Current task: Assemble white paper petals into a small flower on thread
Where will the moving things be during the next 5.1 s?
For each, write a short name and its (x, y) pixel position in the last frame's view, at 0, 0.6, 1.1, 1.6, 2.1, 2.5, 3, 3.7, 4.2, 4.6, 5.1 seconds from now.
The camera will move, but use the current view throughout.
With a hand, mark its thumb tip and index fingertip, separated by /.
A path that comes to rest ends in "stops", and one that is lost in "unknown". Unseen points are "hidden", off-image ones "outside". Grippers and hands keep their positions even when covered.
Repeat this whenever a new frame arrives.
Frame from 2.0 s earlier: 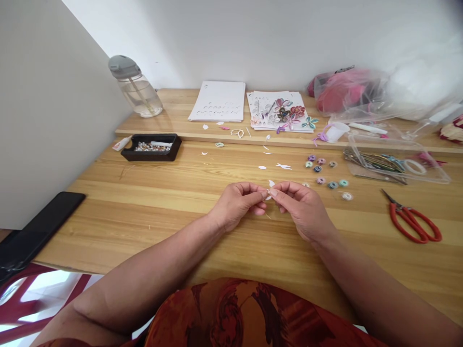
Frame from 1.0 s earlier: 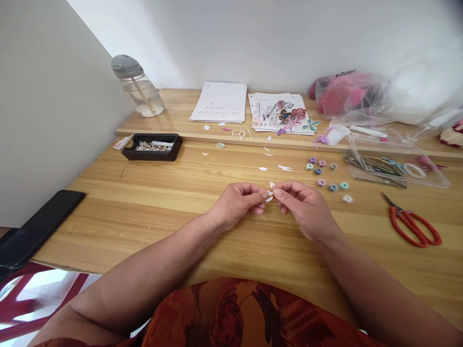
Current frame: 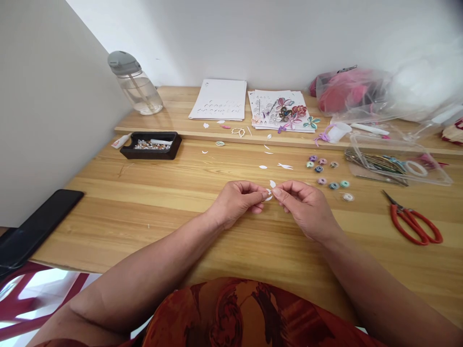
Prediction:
left hand: (275, 193)/(268, 195) (274, 197)/(268, 200) (276, 195)/(268, 197) (264, 182)/(269, 194) (260, 185)/(271, 193) (260, 186)/(268, 194) (257, 184)/(266, 193) (258, 181)/(270, 193) (266, 184)/(269, 195) (267, 188)/(269, 195) (264, 185)/(268, 196)
right hand: (273, 189)/(274, 195) (282, 184)/(281, 189) (272, 191)/(271, 192) stops

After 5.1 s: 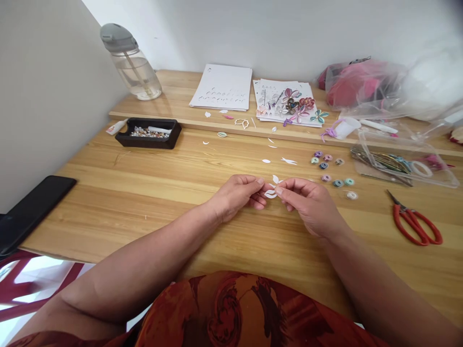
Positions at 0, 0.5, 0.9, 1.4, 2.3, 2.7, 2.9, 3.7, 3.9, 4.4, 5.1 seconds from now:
left hand: (268, 179)/(272, 191) (270, 175)/(271, 194) (277, 185)/(271, 195) (275, 191)/(268, 195) (274, 191)/(267, 196) (274, 191)/(268, 195) (275, 191)/(268, 196) (277, 191)/(270, 195) (277, 191)/(270, 193) (277, 189)/(270, 194) (273, 184)/(265, 188)
right hand: (274, 189)/(277, 193) (274, 190)/(277, 193) (273, 190)/(276, 194) (274, 188)/(273, 190) (279, 187)/(278, 189) (274, 190)/(273, 192) (276, 191)/(275, 193) (278, 192)/(278, 194) (278, 192)/(277, 193) (279, 191)/(277, 193) (338, 162)/(332, 164)

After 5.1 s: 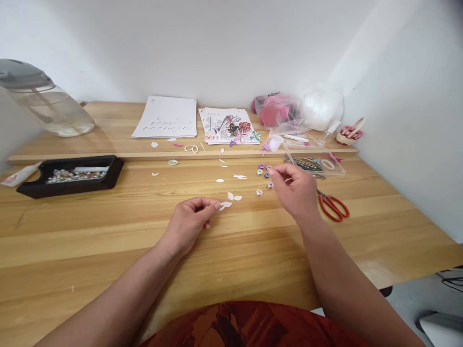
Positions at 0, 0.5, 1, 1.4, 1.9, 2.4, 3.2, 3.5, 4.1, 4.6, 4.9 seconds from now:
white paper petal piece on thin wire: (224, 205) (221, 206) (221, 207) (221, 206) (221, 207) (221, 207) (221, 206) (221, 207) (218, 202) (244, 213) (246, 217)
left hand: (222, 204)/(218, 209) (221, 204)/(216, 209) (222, 204)/(216, 209) (221, 205)/(216, 210) (222, 204)/(217, 210) (221, 204)/(216, 210) (222, 204)/(217, 210) (222, 204)/(218, 209) (220, 200)/(215, 205) (247, 210)/(242, 215) (247, 215)/(244, 220)
right hand: (269, 174)/(266, 176) (269, 182)/(267, 179) (266, 184)/(263, 179) (268, 186)/(264, 180) (266, 185)/(264, 181) (265, 185)/(262, 181) (268, 186)/(265, 183) (264, 185)/(261, 181) (268, 183)/(264, 179) (262, 186)/(260, 184) (261, 185)/(257, 181)

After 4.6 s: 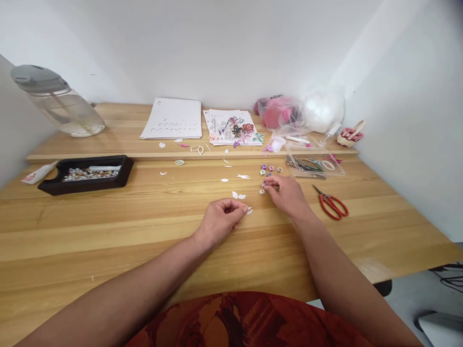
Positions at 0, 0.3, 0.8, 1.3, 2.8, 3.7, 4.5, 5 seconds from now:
white paper petal piece on thin wire: (249, 210) (251, 214) (251, 216) (251, 215) (242, 202) (239, 197) (237, 194) (235, 192)
small spool of pale thread: (262, 191) (262, 191) (262, 191) (260, 193) (246, 195) hidden (217, 245) (237, 231)
left hand: (252, 207)/(247, 212) (252, 212)/(249, 217) (251, 212)/(247, 217) (253, 213)/(248, 217) (246, 200)/(242, 203) (240, 195)/(237, 198) (238, 191)/(234, 194) (236, 188)/(233, 192)
right hand: (266, 185)/(263, 183) (264, 185)/(261, 181) (264, 183)/(261, 179) (260, 183)/(259, 181) (247, 199)/(247, 193) (243, 208)/(243, 206) (217, 249)/(228, 227) (209, 242)/(222, 238)

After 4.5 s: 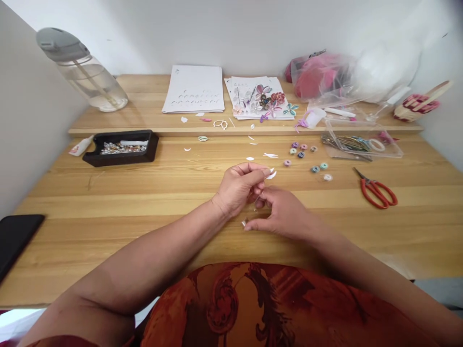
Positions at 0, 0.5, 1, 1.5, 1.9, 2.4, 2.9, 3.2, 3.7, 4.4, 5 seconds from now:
white paper petal piece on thin wire: (271, 173) (269, 171) (264, 163) (265, 169) (265, 168) (270, 172) (273, 180) (270, 177) stops
small spool of pale thread: (245, 223) (265, 212) (285, 201) (308, 189) (308, 189) (313, 190) hidden hidden hidden hidden hidden
left hand: (274, 170)/(267, 174) (273, 166)/(266, 171) (267, 162)/(260, 164) (268, 166)/(261, 168) (268, 166)/(261, 168) (273, 170)/(265, 173) (276, 177)/(269, 181) (273, 175)/(266, 179) stops
right hand: (245, 227)/(255, 207) (236, 219)/(250, 217) (285, 205)/(280, 201) (320, 186)/(311, 184) (312, 195)/(303, 185) (310, 193)/(313, 182) (277, 183)/(274, 182) (283, 181)/(282, 182) (284, 184)/(278, 183) (279, 188)/(275, 188) (275, 190)/(269, 190)

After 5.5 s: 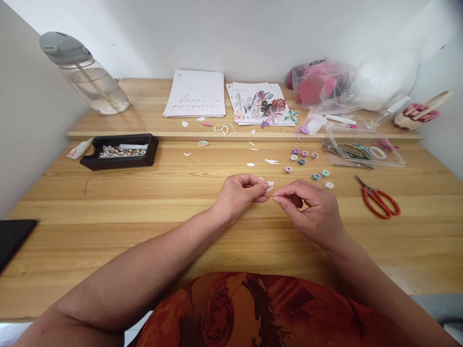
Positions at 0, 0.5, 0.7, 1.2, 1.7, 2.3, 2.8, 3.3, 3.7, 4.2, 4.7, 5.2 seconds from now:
white paper petal piece on thin wire: (270, 186) (273, 191) (270, 187) (269, 186) (271, 188) (272, 193) (274, 193) (274, 194) (273, 195) (275, 195) (273, 196) (272, 192)
left hand: (274, 184)/(267, 187) (280, 188)/(270, 190) (276, 185)/(268, 187) (276, 185)/(267, 186) (278, 187)/(269, 190) (281, 190)/(272, 192) (282, 191)/(273, 192) (282, 193)/(275, 194) (275, 199)/(277, 194) (284, 195)/(275, 195) (279, 193)/(273, 193) (281, 188)/(270, 190)
right hand: (279, 196)/(276, 198) (282, 191)/(280, 190) (280, 197)/(276, 188) (282, 194)/(279, 195) (283, 197)/(281, 198) (281, 192)/(279, 192) (280, 191)/(278, 188) (278, 193)/(277, 190) (278, 192)/(280, 195) stops

